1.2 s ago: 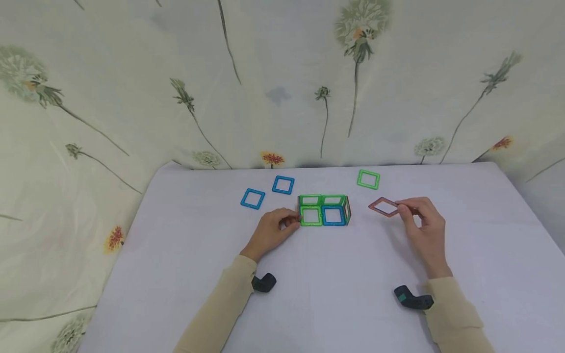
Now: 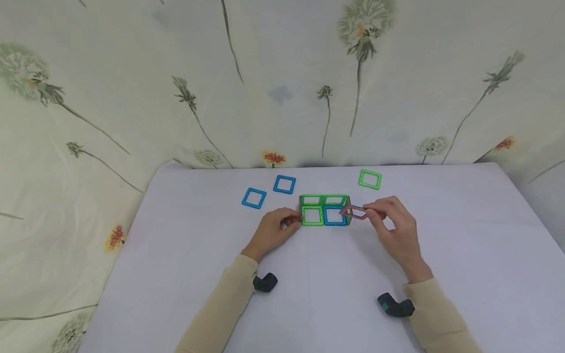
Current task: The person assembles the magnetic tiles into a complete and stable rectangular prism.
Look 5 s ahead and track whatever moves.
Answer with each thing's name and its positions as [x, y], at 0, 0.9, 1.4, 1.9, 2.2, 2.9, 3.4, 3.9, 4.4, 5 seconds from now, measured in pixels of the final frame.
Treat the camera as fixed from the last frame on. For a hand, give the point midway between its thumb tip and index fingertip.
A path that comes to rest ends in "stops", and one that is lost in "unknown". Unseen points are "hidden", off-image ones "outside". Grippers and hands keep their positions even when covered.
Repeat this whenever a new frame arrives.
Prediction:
red square magnetic tile: [355, 212] [322, 218] [315, 220] stops
right hand: [374, 209] [339, 217] [331, 218] [330, 219] [330, 218] [328, 216] [328, 217] [328, 216] [330, 215] [376, 195]

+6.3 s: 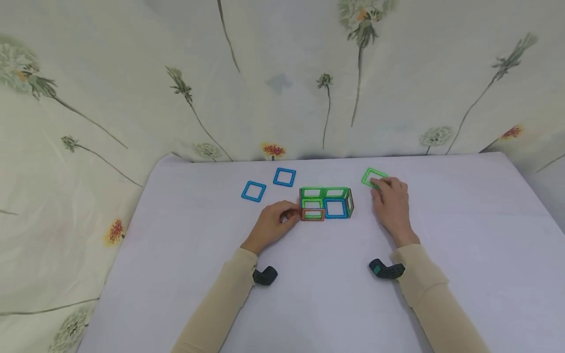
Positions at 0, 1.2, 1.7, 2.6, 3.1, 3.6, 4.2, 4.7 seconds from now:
green square magnetic tile: [374, 178] [384, 188] [378, 196] [373, 207] [375, 204] [354, 202] [339, 211] [338, 213]
right hand: [380, 184] [399, 185] [392, 190] [387, 200] [392, 198] [371, 197] [352, 208] [349, 208]

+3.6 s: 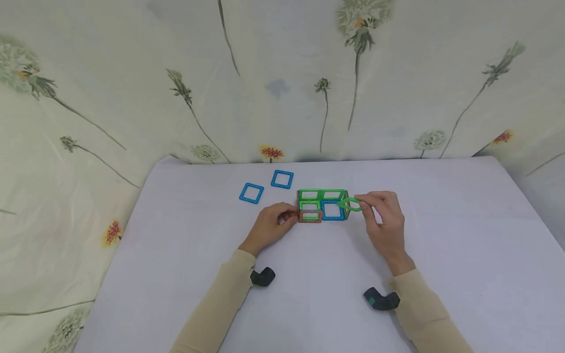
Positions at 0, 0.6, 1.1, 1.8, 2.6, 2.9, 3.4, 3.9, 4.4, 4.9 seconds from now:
green square magnetic tile: [351, 204] [336, 213] [335, 214] [333, 214] [333, 215] stops
right hand: [367, 199] [349, 209] [346, 209] [344, 210] [336, 212] [333, 212] [332, 214] [334, 211] [361, 208] [356, 219]

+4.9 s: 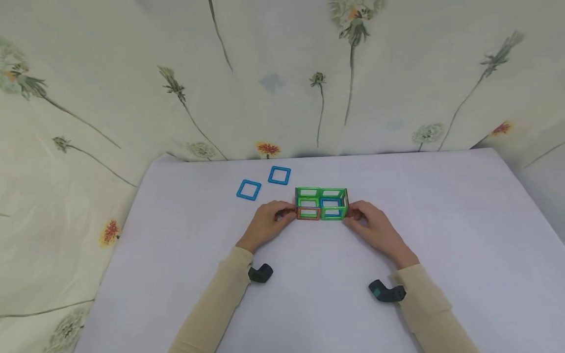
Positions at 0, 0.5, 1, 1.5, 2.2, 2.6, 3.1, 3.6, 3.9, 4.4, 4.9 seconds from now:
blue square magnetic tile: [279, 176] [279, 176] [279, 176] [279, 176] [281, 177] [280, 179] [282, 180] [290, 175] [299, 176] [318, 184] [323, 189]
left hand: [306, 211] [306, 212] [304, 207] [297, 184] [294, 178] [294, 179] [295, 177] [304, 175] [314, 176] [330, 185] [336, 188]

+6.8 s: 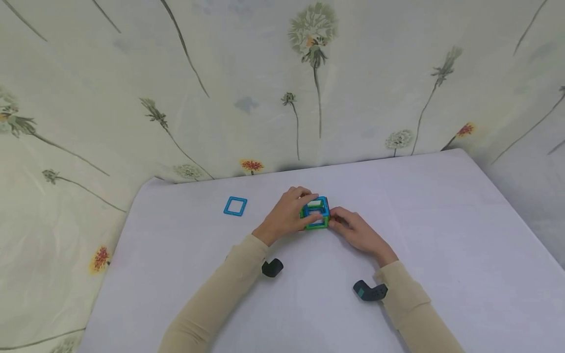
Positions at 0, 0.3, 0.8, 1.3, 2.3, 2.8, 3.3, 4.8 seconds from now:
left hand: [329, 205] [329, 206] [329, 205] [327, 204] [303, 198] [272, 194] [253, 198] [246, 202]

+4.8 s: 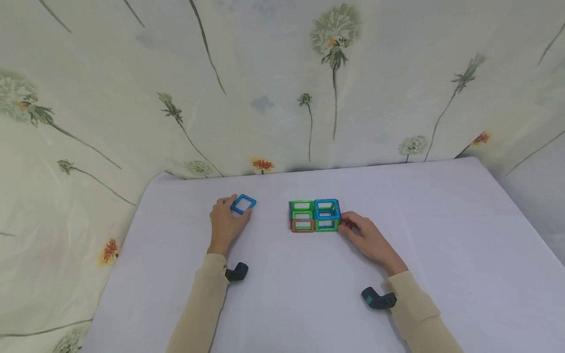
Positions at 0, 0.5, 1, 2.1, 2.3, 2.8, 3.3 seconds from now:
blue square magnetic tile: [244, 204] [246, 201] [254, 195] [300, 207] [302, 208] [303, 210] hidden
left hand: [255, 202] [257, 199] [266, 195] [309, 208] stops

